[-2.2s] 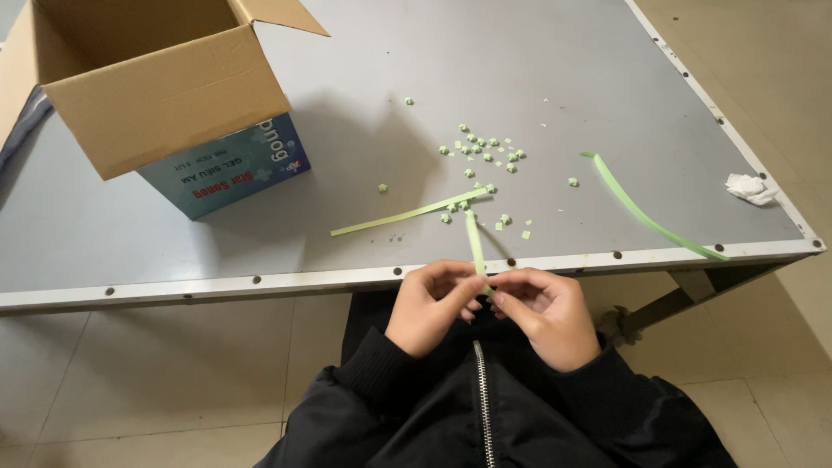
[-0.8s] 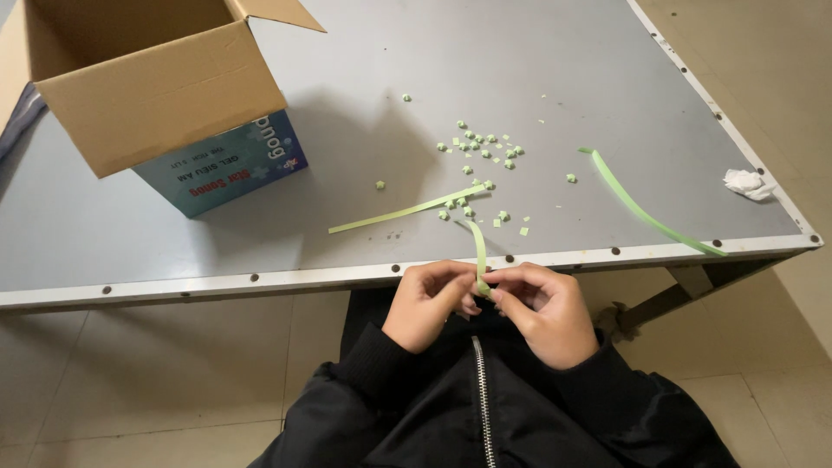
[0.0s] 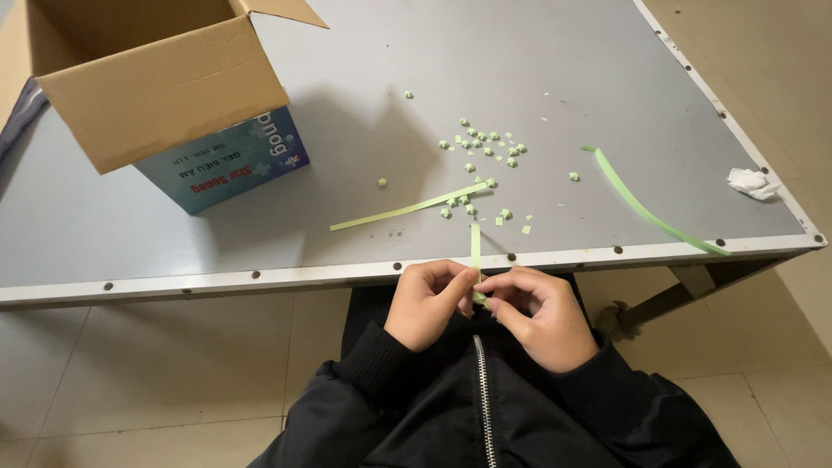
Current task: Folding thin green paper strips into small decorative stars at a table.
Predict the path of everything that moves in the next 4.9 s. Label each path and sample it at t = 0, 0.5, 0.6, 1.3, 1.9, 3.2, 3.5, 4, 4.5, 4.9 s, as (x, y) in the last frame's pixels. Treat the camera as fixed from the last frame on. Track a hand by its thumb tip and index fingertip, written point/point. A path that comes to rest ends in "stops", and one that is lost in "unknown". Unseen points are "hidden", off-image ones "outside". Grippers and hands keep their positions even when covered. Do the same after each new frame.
left hand: (473, 272)/(482, 282) (476, 271)/(483, 278) (477, 270)/(482, 274) (476, 268)/(477, 268) (477, 267)/(478, 264) (475, 267)/(477, 266) (477, 267)/(478, 270) (492, 281)/(493, 280) (484, 276)/(486, 275) (480, 275)/(484, 274)
right hand: (491, 302)/(477, 286) (489, 299)/(481, 277) (489, 296)/(486, 275) (487, 292)/(485, 281) (488, 290)/(487, 275) (487, 291)/(486, 274) (484, 294)/(480, 278) (491, 291)/(490, 270) stops

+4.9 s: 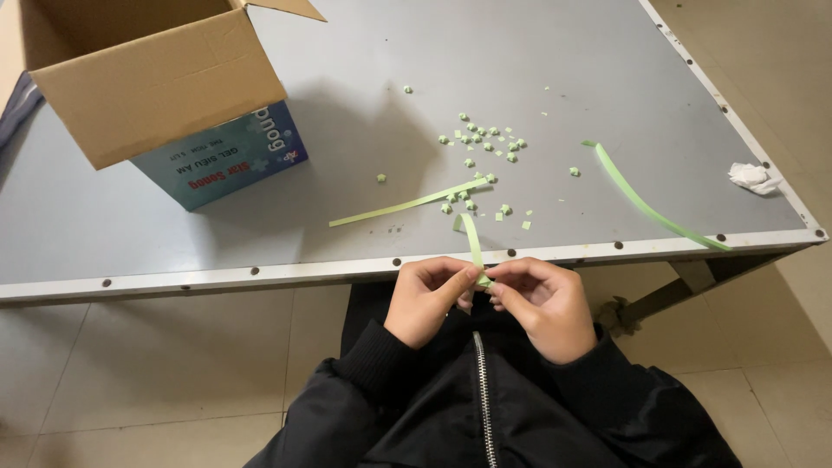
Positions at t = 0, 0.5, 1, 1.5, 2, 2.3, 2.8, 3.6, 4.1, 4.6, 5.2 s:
left hand: (480, 271)/(483, 270) (475, 270)/(481, 273) (489, 294)/(484, 259) (489, 294)/(484, 264) (489, 294)/(485, 265) (486, 296)/(484, 266) (485, 297)/(486, 267) (471, 269)/(482, 279) (471, 269)/(482, 278) (482, 281)/(481, 283) (476, 273)/(481, 279)
right hand: (491, 286)/(488, 270) (491, 291)/(482, 278) (491, 289)/(484, 271) (492, 289)/(484, 275) (492, 290)/(483, 277) (491, 292)/(482, 279) (491, 295)/(479, 279) (491, 299)/(476, 287) (489, 299)/(475, 283) (490, 293)/(486, 271) (494, 291)/(491, 290)

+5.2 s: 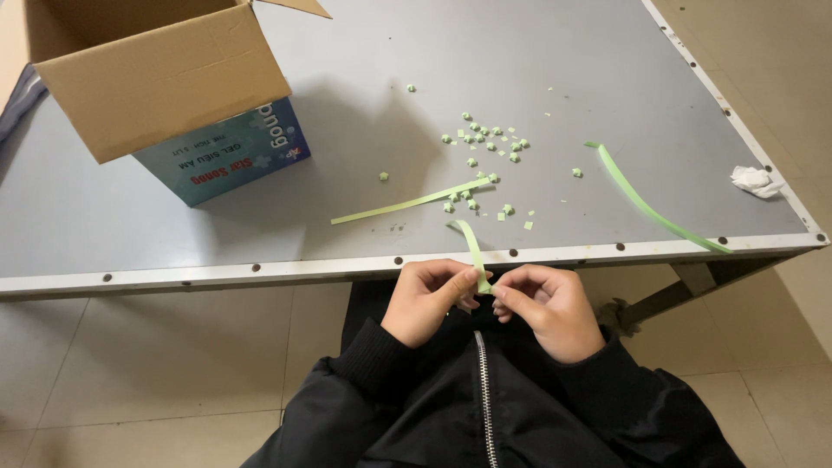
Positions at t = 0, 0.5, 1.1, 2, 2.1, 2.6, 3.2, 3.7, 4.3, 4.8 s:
left hand: (478, 273)/(483, 279) (486, 282)/(486, 276) (490, 297)/(489, 268) (480, 276)/(486, 270) (475, 272)/(482, 272) (477, 273)/(482, 277) (478, 276)/(478, 277) (487, 283)/(482, 274) (479, 281)/(476, 276) (477, 275)/(479, 272)
right hand: (496, 291)/(493, 290) (496, 290)/(494, 280) (490, 294)/(492, 276) (488, 293)/(490, 276) (486, 296)/(485, 280) (489, 298)/(478, 284) (497, 288)/(494, 276) (496, 288)/(490, 286) (500, 283)/(501, 283) (541, 247)/(554, 223)

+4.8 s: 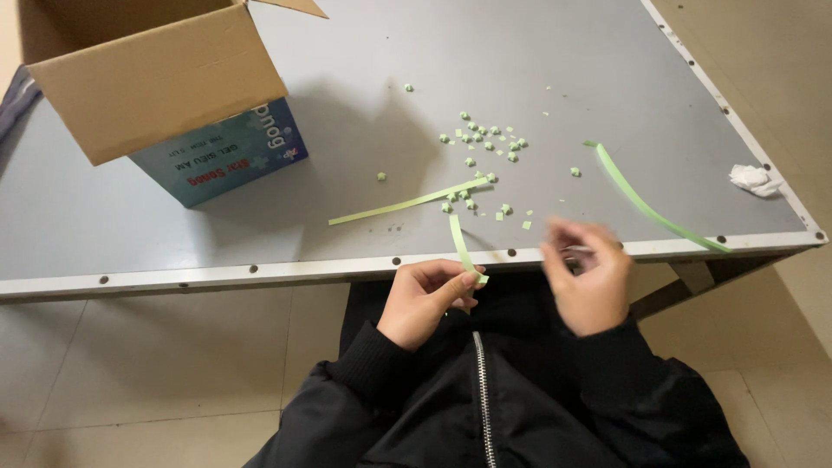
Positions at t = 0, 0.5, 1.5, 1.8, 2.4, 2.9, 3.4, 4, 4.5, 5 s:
thin green paper strip: (463, 252) (475, 255) (478, 249) (478, 252) (474, 252) (505, 335) (534, 345) (533, 344) (531, 337) (531, 334)
left hand: (476, 275)/(478, 272) (485, 282)/(484, 277) (488, 283)/(495, 270) (501, 296)/(501, 274) (489, 279)/(485, 271) (485, 294)/(489, 283) (477, 281)/(483, 268) (491, 280)/(492, 265) (481, 268)/(482, 262) (479, 268)/(482, 261)
right hand: (540, 247)/(553, 223) (493, 289)/(491, 275) (497, 279)/(502, 283) (497, 283)/(504, 288) (511, 267)/(498, 269) (509, 274)/(499, 307) (485, 285)/(490, 266) (488, 282)/(493, 274) (490, 277)/(491, 270) (491, 276)/(491, 267)

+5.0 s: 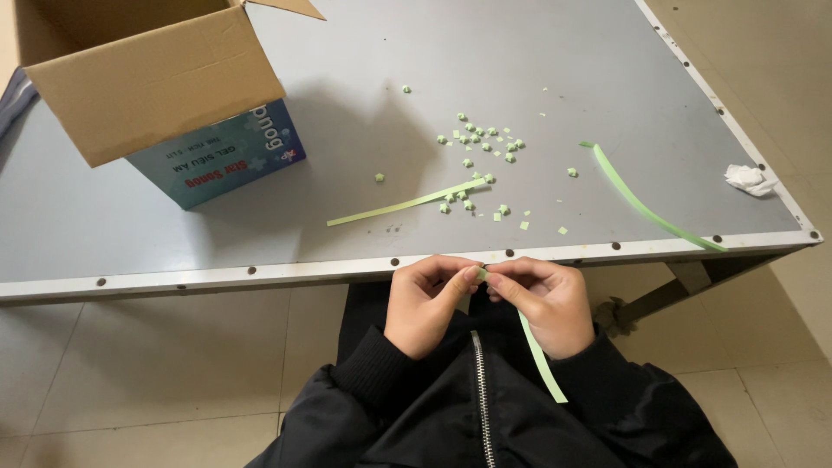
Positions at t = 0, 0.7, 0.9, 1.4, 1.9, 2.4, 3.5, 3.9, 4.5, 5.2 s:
thin green paper strip: (528, 334) (528, 336) (528, 336) (530, 336) (533, 336) (533, 339) (533, 299) (533, 313) (537, 295) (528, 287)
left hand: (476, 268)/(479, 262) (475, 268)/(477, 262) (476, 268)/(478, 261) (477, 269)/(478, 264) (488, 280)/(486, 257) (477, 279)/(488, 281) (481, 277)/(481, 266) (492, 290)/(489, 266) (482, 278)/(486, 270) (477, 272)/(479, 269)
right hand: (488, 276)/(488, 268) (487, 280)/(488, 271) (489, 278)/(491, 271) (491, 277)/(491, 270) (495, 277)/(497, 269) (486, 287)/(491, 281) (489, 279)/(490, 276) (497, 282)/(495, 284) (494, 285)/(490, 283) (491, 279)/(488, 280)

